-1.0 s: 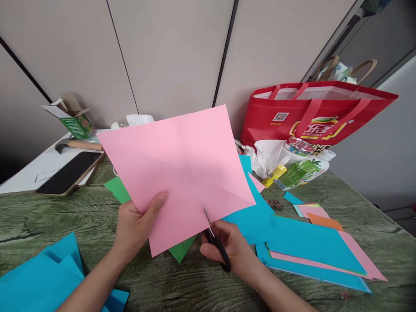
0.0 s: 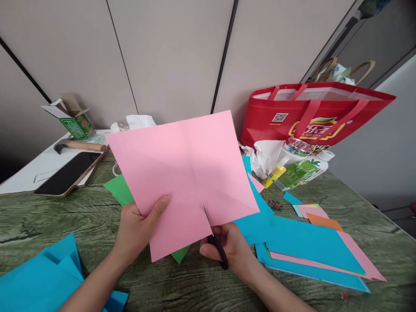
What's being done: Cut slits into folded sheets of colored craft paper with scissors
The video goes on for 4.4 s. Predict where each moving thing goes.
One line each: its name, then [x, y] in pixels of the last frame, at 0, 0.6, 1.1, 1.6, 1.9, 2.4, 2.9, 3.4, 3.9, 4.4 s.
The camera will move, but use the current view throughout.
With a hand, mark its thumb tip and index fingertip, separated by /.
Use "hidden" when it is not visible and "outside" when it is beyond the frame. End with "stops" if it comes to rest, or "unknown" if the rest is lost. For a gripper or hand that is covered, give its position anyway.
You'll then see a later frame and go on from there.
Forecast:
pink craft paper sheet: [190, 176] [192, 178] [192, 178] [193, 178] [193, 178] [177, 170] [165, 176] [179, 176] [189, 184] [192, 187]
black-handled scissors: [214, 237] [216, 237] [216, 236] [216, 237] [216, 235] [236, 228] [216, 230] [210, 237] [214, 237] [219, 236]
left hand: [167, 200]/[164, 215] [170, 202]/[167, 217] [170, 203]/[167, 218] [169, 203]/[166, 218] [171, 202]/[169, 211] [159, 190]/[158, 192] [158, 189]/[159, 190] [161, 191]/[160, 194] [173, 201]/[173, 205] [177, 208]/[177, 210]
right hand: [198, 252]/[201, 232] [198, 248]/[199, 230] [197, 246]/[202, 239] [199, 245]/[203, 244] [195, 245]/[202, 245] [218, 223]/[221, 214] [206, 236]/[201, 209] [204, 254]/[196, 228] [201, 254]/[195, 219] [204, 260]/[199, 229]

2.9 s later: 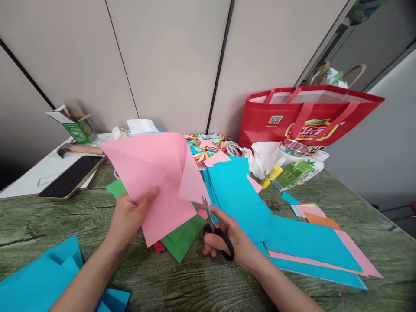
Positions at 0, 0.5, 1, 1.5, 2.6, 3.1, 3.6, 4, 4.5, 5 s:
pink craft paper sheet: [166, 178] [179, 177] [188, 185] [192, 188] [191, 188] [186, 194] [188, 197] [188, 197] [188, 197] [193, 203]
black-handled scissors: [214, 229] [209, 236] [212, 236] [217, 234] stops
left hand: [159, 190]/[159, 191] [162, 192]/[161, 195] [173, 201]/[173, 205] [177, 208]/[177, 210] [177, 210]/[177, 213] [177, 207]/[176, 213] [179, 207]/[179, 212] [179, 207]/[179, 214] [178, 207]/[178, 214] [183, 211]/[182, 218]
right hand: [205, 234]/[201, 209] [203, 251]/[196, 227] [201, 252]/[194, 219] [203, 257]/[199, 228] [197, 251]/[201, 232] [197, 248]/[202, 234] [196, 250]/[199, 229] [196, 249]/[201, 232] [197, 244]/[201, 234] [197, 242]/[202, 227]

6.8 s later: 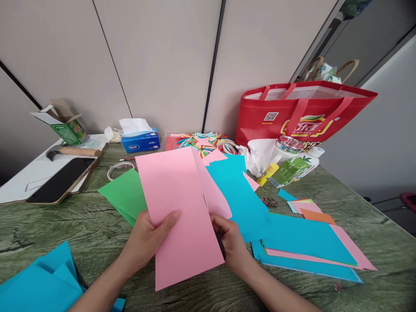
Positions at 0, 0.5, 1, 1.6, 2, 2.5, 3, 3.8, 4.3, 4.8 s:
pink craft paper sheet: [187, 205] [183, 206] [193, 215] [192, 216] [192, 216] [188, 218] [190, 218] stops
black-handled scissors: [216, 234] [215, 233] [215, 235] [215, 235] [214, 234] [210, 228] stops
left hand: [179, 214]/[181, 219] [173, 210]/[175, 205] [179, 213]/[181, 207] [177, 213]/[180, 210] [178, 213]/[180, 211] [176, 212]/[179, 209] [177, 212]/[179, 209] [176, 212]/[180, 210] stops
right hand: [194, 242]/[200, 232] [193, 245]/[198, 235] [194, 250]/[198, 227] [194, 253]/[198, 231] [194, 251]/[199, 233] [190, 247]/[193, 229] stops

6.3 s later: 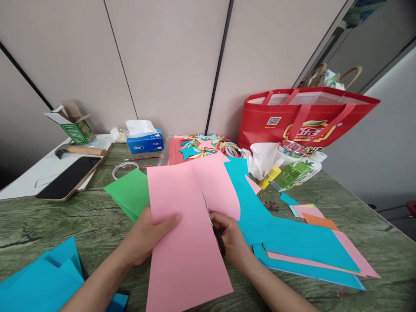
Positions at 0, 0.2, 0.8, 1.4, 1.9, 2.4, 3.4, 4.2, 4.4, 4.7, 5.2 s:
pink craft paper sheet: [194, 220] [197, 223] [195, 224] [196, 224] [196, 224] [196, 224] [198, 226] [197, 225] [198, 227] stops
left hand: [184, 214]/[186, 212] [186, 218]/[187, 214] [183, 218]/[185, 213] [182, 219]/[184, 213] [182, 218]/[185, 213] [182, 218]/[185, 213] [184, 221]/[186, 214] [185, 220]/[187, 213] [187, 222]/[189, 214] [188, 225]/[191, 217] [188, 225]/[191, 217]
right hand: [197, 240]/[201, 230] [196, 241]/[198, 224] [196, 242]/[198, 224] [195, 240]/[197, 223] [196, 239]/[197, 225] [196, 238]/[197, 225] [197, 237]/[199, 224] [198, 232]/[197, 224] [197, 234]/[198, 222] stops

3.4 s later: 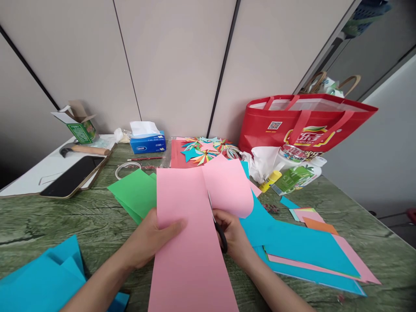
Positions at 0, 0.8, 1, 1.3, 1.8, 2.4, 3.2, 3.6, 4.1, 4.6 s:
left hand: [187, 220]/[189, 214] [188, 219]/[190, 213] [190, 221]/[191, 214] [191, 225]/[193, 217] [191, 224]/[193, 217] [191, 225]/[193, 219] [191, 226]/[193, 219] [191, 226]/[194, 221] stops

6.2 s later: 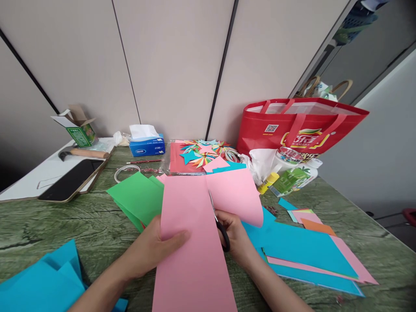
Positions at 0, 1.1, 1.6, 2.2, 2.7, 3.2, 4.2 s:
pink craft paper sheet: [203, 231] [180, 215] [147, 224] [194, 223] [205, 193] [189, 198] [174, 193]
black-handled scissors: [218, 224] [230, 210] [234, 221] [260, 173] [255, 175] [249, 171] [195, 245]
left hand: [192, 231]/[195, 228] [161, 208]/[166, 202] [160, 208]/[163, 193] [164, 202]/[174, 202] [175, 229]/[185, 192] [173, 205]/[175, 194] [176, 206]/[174, 199]
right hand: [203, 231]/[205, 231] [214, 217]/[211, 213] [212, 220]/[212, 201] [243, 178]/[243, 174] [240, 175]/[244, 171] [235, 174]/[242, 163] [185, 254]/[183, 241]

